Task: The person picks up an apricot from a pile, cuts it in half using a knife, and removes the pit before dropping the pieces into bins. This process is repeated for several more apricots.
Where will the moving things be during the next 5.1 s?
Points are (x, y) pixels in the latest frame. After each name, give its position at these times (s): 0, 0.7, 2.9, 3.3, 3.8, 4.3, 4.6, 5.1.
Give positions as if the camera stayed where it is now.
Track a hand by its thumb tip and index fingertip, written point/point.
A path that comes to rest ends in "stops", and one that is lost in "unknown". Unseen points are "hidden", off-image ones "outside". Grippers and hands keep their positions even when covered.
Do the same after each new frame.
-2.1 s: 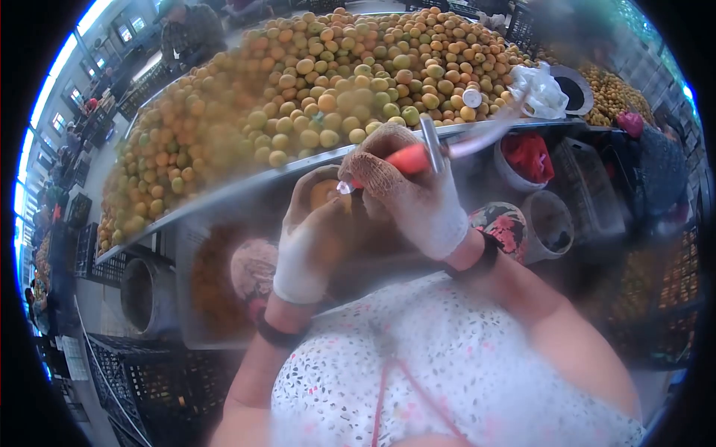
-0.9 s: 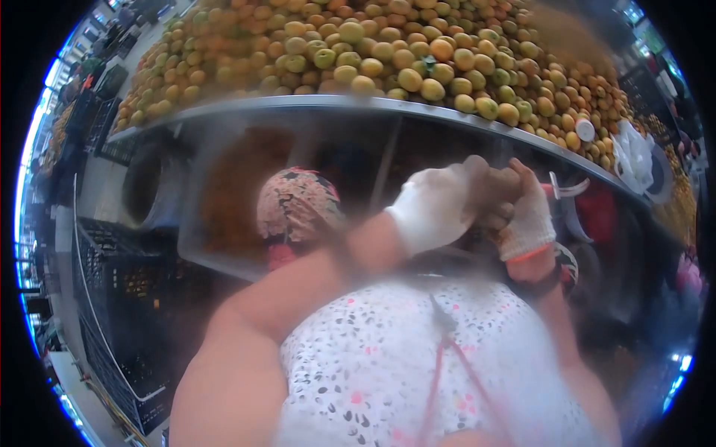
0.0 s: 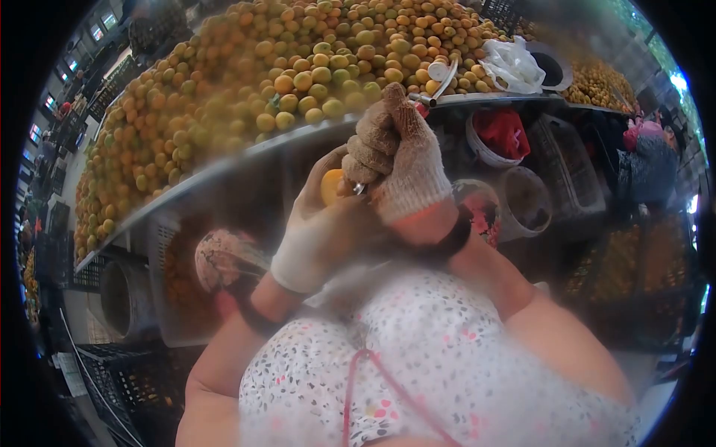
red-handled pitting knife: (417, 110) (369, 132) (342, 88) (426, 86) (420, 36) (375, 77) (363, 86) (345, 87)
apricot: (335, 187) (323, 169) hidden hidden hidden hidden hidden hidden
left hand: (361, 200)/(356, 154) (325, 167)/(338, 148) (130, 231)/(135, 228) (158, 201)/(167, 191) (153, 191)/(161, 187) (148, 151)/(149, 145) (171, 114)/(173, 111) (190, 105)/(190, 100)
right hand: (398, 85)/(395, 131) (348, 139)/(349, 135) (346, 73)/(340, 88) (428, 12)/(424, 26) (426, 26)/(420, 36) (385, 73)/(369, 77) (372, 84)/(353, 85) (349, 90)/(338, 95)

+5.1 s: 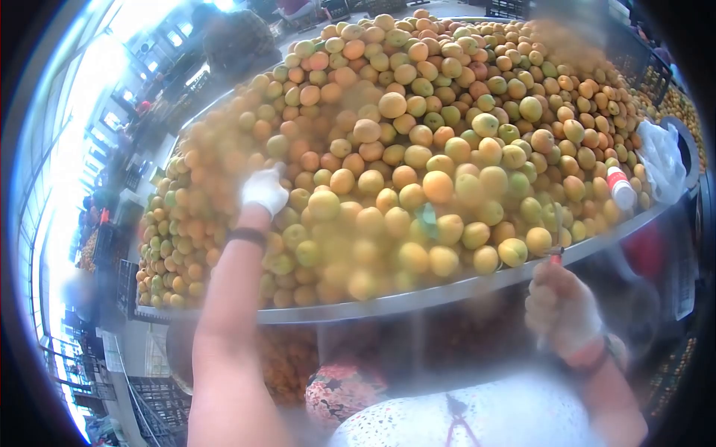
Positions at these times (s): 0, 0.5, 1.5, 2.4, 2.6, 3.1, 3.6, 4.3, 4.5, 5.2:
red-handled pitting knife: (556, 259) (546, 348) (540, 442) outside outside (515, 422) (492, 416) hidden hidden hidden
apricot: hidden (399, 324) outside outside outside outside outside outside hidden hidden
left hand: (281, 183)/(281, 171) (393, 358)/(396, 282) outside/(531, 429) outside/(503, 436) outside outside/(537, 432) outside/(511, 436) outside unknown
right hand: (558, 263)/(546, 274) (551, 353)/(533, 353) outside outside outside (495, 446)/(507, 425) (486, 431)/(489, 412) unknown

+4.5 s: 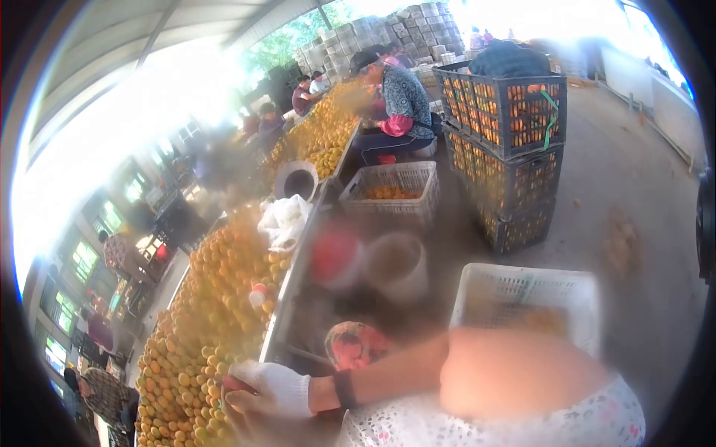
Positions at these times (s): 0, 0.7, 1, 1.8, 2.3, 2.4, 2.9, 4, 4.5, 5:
red-handled pitting knife: (230, 382) (223, 394) (227, 399) (231, 373) (230, 391) (230, 392) (250, 431) (252, 396) (250, 394) (237, 395)
apricot: hidden hidden hidden (246, 412) (250, 416) (248, 416) (272, 443) hidden hidden hidden
left hand: (230, 411)/(240, 395) (268, 394)/(255, 389) (279, 362)/(277, 359) (238, 422)/(253, 411) (255, 420)/(249, 411) (249, 420)/(248, 412) (245, 432)/(255, 427) outside (193, 398)/(183, 390) (219, 414)/(213, 410)
right hand: (234, 396)/(240, 385) (235, 401)/(233, 394) (244, 406)/(244, 397) (239, 400)/(239, 398) (236, 402)/(240, 409) (235, 404)/(238, 409) (262, 438)/(240, 429) (256, 405)/(256, 401) (255, 400)/(251, 396) (240, 396)/(238, 396)

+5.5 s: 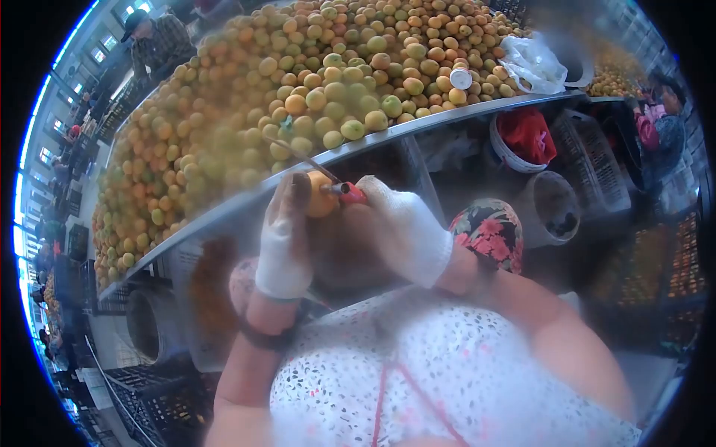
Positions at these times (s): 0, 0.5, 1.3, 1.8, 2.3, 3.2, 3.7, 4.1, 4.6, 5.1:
red-handled pitting knife: (350, 193) (341, 172) (324, 181) (345, 205) (367, 206) (354, 193) (349, 188) (428, 170) (454, 156) (472, 148)
apricot: (319, 194) (307, 171) (272, 199) (303, 184) (343, 170) (336, 153) (324, 158) (355, 164) (397, 175) (441, 188)
left hand: (294, 175)/(325, 182) (307, 164)/(303, 156) (265, 204)/(275, 177) (285, 194)/(301, 164) (317, 168)/(349, 154) (314, 153)/(350, 157) (298, 154)/(339, 152) (416, 88)/(446, 96) (527, 115)/(523, 126) (411, 182)/(428, 173)
right hand: (349, 208)/(359, 204) (345, 186)/(333, 194) (326, 201)/(326, 215) (354, 223)/(360, 218) (368, 226)/(382, 214) (354, 208)/(362, 200) (352, 200)/(360, 195) (428, 194)/(426, 179) (505, 249)/(512, 224) (461, 180)/(462, 170)

